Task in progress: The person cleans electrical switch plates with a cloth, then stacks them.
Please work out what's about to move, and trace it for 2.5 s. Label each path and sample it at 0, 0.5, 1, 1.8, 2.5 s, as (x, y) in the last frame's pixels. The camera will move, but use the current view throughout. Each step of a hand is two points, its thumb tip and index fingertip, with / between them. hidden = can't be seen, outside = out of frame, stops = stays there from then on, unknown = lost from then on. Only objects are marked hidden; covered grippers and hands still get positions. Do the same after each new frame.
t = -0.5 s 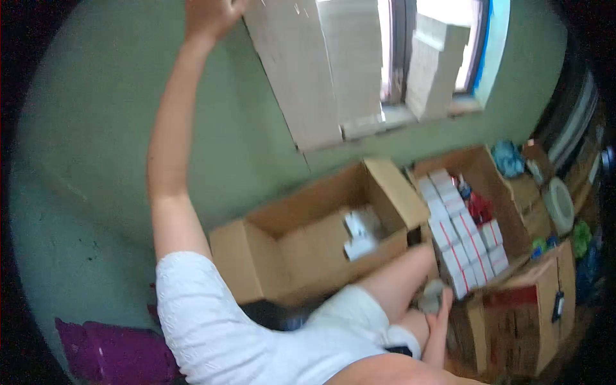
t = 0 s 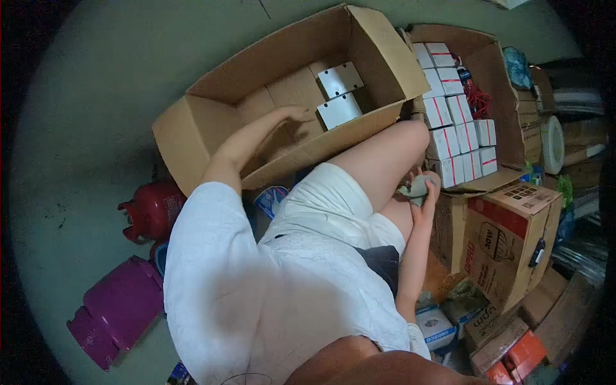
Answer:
white metal switch box: (339, 112) (346, 110) (390, 65) (487, 137) (492, 133)
grey-green cleaning cloth: (418, 188) (419, 181) (438, 181) (475, 139) (468, 131)
left hand: (312, 123)/(309, 113) (338, 113)/(327, 111) (363, 88)/(349, 65) (457, 135)/(460, 117) (457, 132)/(458, 114)
right hand: (426, 179)/(424, 171) (428, 174)/(428, 170) (442, 177)/(446, 171) (473, 151)/(482, 138) (465, 145)/(475, 126)

